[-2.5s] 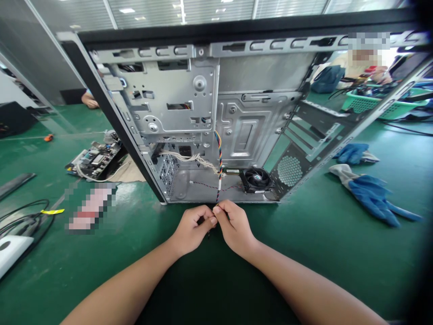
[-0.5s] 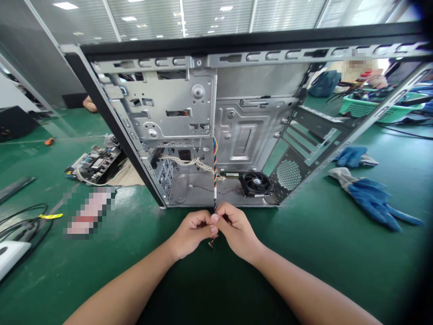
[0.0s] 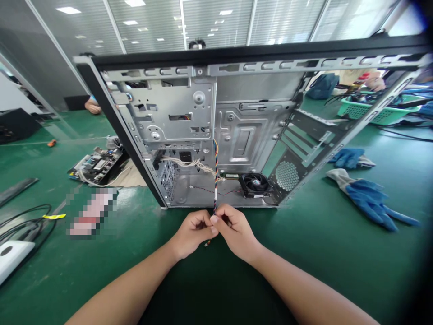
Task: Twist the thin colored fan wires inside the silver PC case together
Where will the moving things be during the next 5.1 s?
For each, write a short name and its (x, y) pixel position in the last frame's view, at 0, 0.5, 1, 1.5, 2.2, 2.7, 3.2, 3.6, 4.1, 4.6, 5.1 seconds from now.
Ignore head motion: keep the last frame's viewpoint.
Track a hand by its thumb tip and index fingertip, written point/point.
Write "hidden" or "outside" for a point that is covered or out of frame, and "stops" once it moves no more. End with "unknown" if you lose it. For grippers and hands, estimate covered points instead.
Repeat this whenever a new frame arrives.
left hand: (219, 229)/(209, 231) (218, 234)/(205, 232) (213, 229)/(204, 227) (213, 227)/(207, 229) (213, 219)/(205, 223) stops
right hand: (213, 216)/(218, 225) (212, 211)/(222, 223) (211, 210)/(222, 219) (211, 209)/(219, 220) (209, 207)/(215, 217) (208, 207)/(215, 218) (208, 208)/(217, 217) (209, 204)/(218, 214) (207, 205)/(218, 214) (207, 208)/(216, 217) (208, 206)/(217, 218)

